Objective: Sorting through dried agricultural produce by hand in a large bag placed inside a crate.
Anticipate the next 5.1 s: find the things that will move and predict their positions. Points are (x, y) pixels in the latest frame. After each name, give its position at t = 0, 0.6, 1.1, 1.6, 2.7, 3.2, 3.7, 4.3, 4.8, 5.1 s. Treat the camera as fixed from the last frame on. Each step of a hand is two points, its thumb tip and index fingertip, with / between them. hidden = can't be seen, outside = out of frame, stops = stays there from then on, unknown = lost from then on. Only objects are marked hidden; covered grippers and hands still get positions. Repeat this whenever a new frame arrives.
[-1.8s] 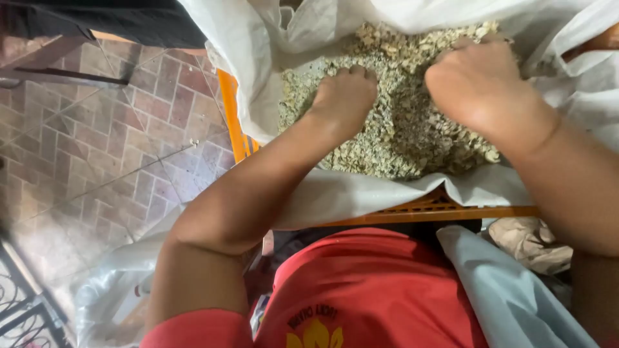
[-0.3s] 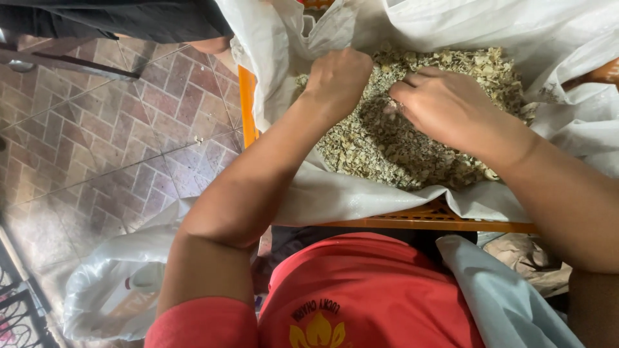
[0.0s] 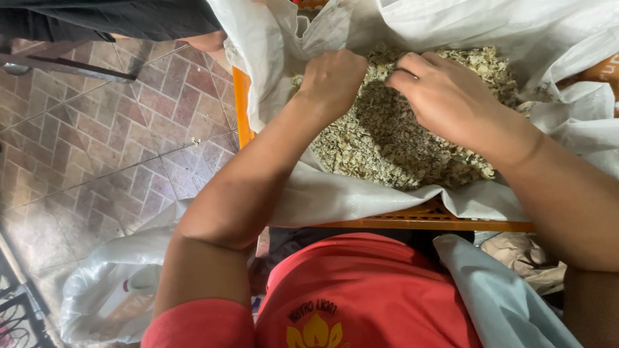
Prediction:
right hand: (425, 88)/(392, 85) (397, 112)/(383, 115) (394, 133)/(373, 127) (367, 123)/(382, 115) (376, 119)/(374, 114) (391, 127)/(374, 117) (392, 126)/(372, 116) (409, 109)/(388, 108) (471, 84)/(428, 85) (459, 83)/(445, 95)

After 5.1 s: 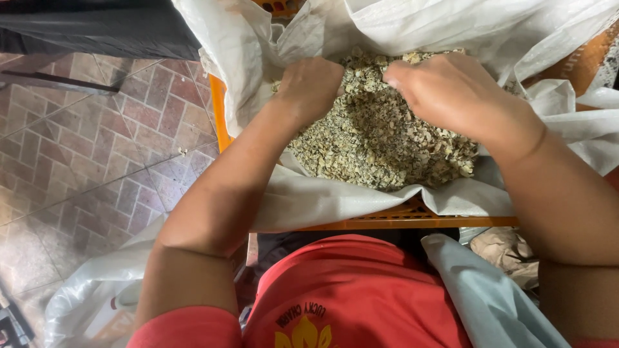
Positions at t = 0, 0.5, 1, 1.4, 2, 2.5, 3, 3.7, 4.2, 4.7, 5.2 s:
left hand: (324, 86)/(327, 96) (340, 90)/(330, 97) (341, 92)/(329, 97) (342, 93)/(328, 99) (347, 97)/(319, 99) (340, 98)/(318, 101) (341, 100)/(315, 105) (335, 94)/(316, 106) (339, 97)/(317, 106) (338, 95)/(317, 105) (313, 95)/(315, 106)
right hand: (431, 85)/(419, 97) (387, 87)/(405, 97) (386, 88)/(405, 96) (387, 88)/(406, 96) (382, 99)/(395, 103) (384, 98)/(392, 100) (382, 100)/(392, 99) (381, 99)/(386, 102) (383, 101)/(383, 103) (385, 100)/(383, 102) (358, 168)/(316, 146)

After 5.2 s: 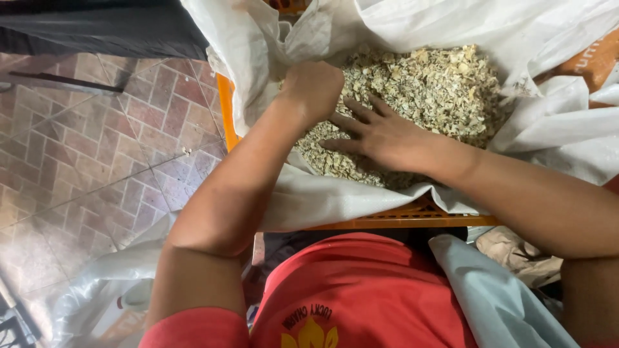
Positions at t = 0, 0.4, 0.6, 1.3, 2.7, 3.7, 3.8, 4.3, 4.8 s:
left hand: (317, 93)/(320, 105) (311, 88)/(319, 103) (311, 88)/(320, 104) (365, 155)/(367, 75) (307, 94)/(316, 101) (358, 86)/(352, 95) (355, 81)/(353, 91) (317, 82)/(335, 94) (369, 111)/(375, 106)
right hand: (363, 166)/(321, 144) (391, 115)/(365, 117) (407, 106)/(379, 102) (427, 126)/(372, 80) (419, 106)/(409, 86) (410, 108)/(407, 87) (407, 110)/(407, 87) (405, 109)/(404, 87) (413, 104)/(414, 87)

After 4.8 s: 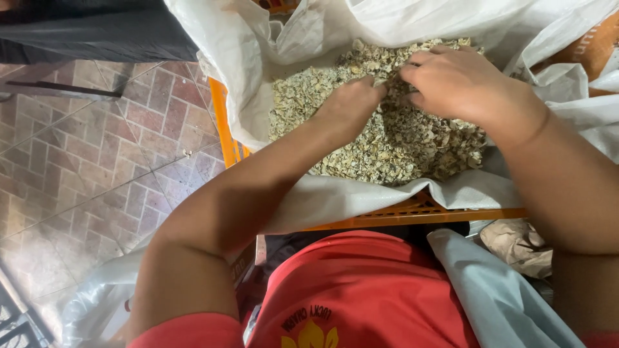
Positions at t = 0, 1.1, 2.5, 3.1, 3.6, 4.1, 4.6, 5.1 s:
left hand: (365, 108)/(372, 102) (309, 77)/(320, 83) (330, 82)/(332, 84) (358, 78)/(331, 86) (329, 110)/(336, 104) (311, 88)/(324, 93) (305, 90)/(323, 96) (364, 112)/(368, 94)
right hand: (410, 99)/(410, 81) (378, 121)/(358, 115) (395, 77)/(389, 76) (386, 71)/(382, 78) (384, 125)/(368, 122) (382, 82)/(373, 91) (389, 69)/(372, 79) (370, 71)/(378, 65)

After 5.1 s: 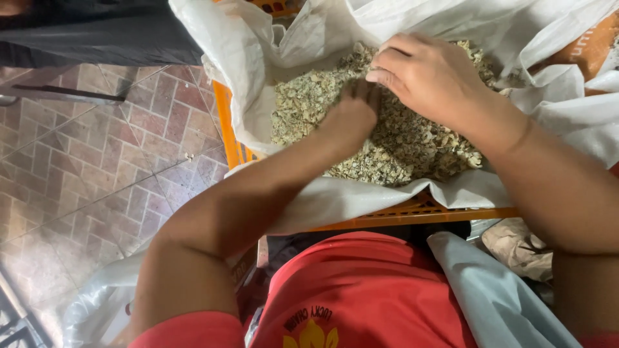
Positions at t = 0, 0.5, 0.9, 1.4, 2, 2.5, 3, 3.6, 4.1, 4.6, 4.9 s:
left hand: (365, 115)/(369, 98) (338, 89)/(354, 100) (365, 82)/(343, 91) (342, 91)/(328, 93) (307, 86)/(319, 93) (312, 90)/(321, 94) (312, 92)/(326, 94) (312, 92)/(327, 95) (344, 140)/(341, 139) (328, 148)/(326, 158) (307, 120)/(315, 122)
right hand: (371, 75)/(379, 68) (390, 59)/(393, 57) (391, 61)/(393, 61) (378, 86)/(370, 94) (379, 118)/(362, 123) (360, 94)/(367, 95) (359, 95)/(373, 91) (378, 71)/(381, 70) (377, 120)/(368, 117) (445, 106)/(414, 102) (479, 87)/(433, 90)

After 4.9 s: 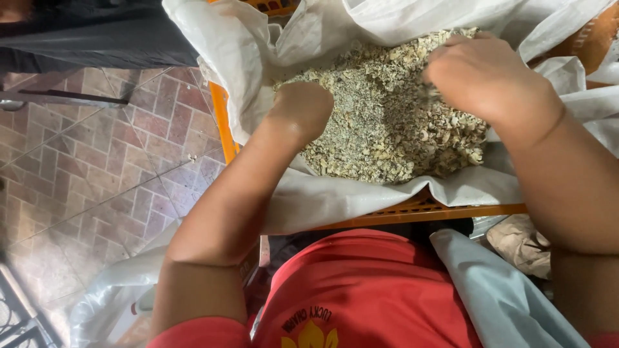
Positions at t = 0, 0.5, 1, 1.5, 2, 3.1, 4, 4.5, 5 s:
left hand: (305, 119)/(313, 121) (297, 101)/(304, 107) (318, 87)/(334, 85) (302, 78)/(310, 91) (325, 126)/(339, 82) (324, 87)/(323, 78) (319, 82)/(321, 90) (309, 81)/(318, 91) (305, 85)/(320, 93)
right hand: (475, 82)/(430, 86) (378, 137)/(335, 120) (373, 93)/(363, 98) (372, 75)/(355, 63) (370, 61)/(369, 72) (390, 94)/(365, 97) (377, 164)/(328, 125) (363, 154)/(341, 146) (371, 86)/(386, 93)

